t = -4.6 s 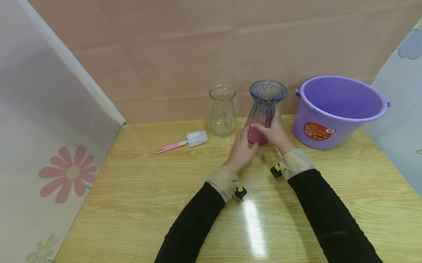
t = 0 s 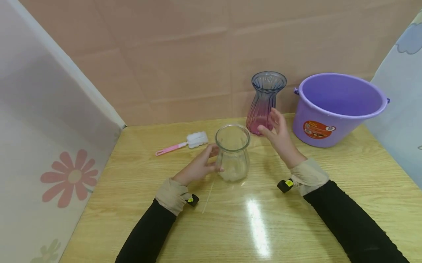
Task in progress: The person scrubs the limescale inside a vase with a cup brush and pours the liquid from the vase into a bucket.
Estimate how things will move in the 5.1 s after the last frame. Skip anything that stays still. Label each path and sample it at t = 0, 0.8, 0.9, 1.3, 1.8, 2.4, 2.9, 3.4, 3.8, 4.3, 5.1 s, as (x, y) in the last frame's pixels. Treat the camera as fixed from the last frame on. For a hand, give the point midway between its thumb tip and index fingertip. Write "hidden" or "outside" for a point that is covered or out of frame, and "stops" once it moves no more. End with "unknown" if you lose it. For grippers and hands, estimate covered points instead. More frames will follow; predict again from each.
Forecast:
clear glass vase: (233, 153) (234, 163) stops
pink-handled white sponge cup brush: (183, 145) (183, 145) (183, 145) (183, 145) (183, 145) (183, 145) (182, 145) (183, 140) (179, 135) (173, 138) (172, 125)
left hand: (226, 158) (228, 168) (228, 168) (225, 167) (198, 151) (173, 147) (170, 152) (171, 143) (163, 129) (153, 123) (135, 124)
right hand: (270, 116) (236, 167) stops

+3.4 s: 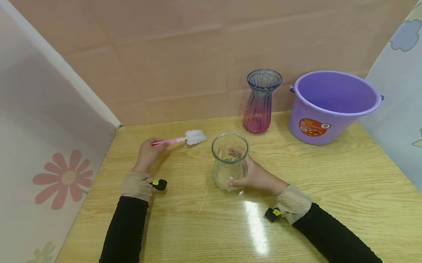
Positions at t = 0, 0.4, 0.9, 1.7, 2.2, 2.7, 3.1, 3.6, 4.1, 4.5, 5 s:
pink-handled white sponge cup brush: (179, 140) (175, 135) (169, 138) (166, 124) (197, 133) (214, 137) (217, 138) (221, 141) (224, 146) (224, 151) (229, 153)
left hand: (168, 143) (159, 129) (148, 122) (129, 123) (160, 129) (195, 127) (207, 125) (225, 123) (236, 129) (233, 134) (233, 134)

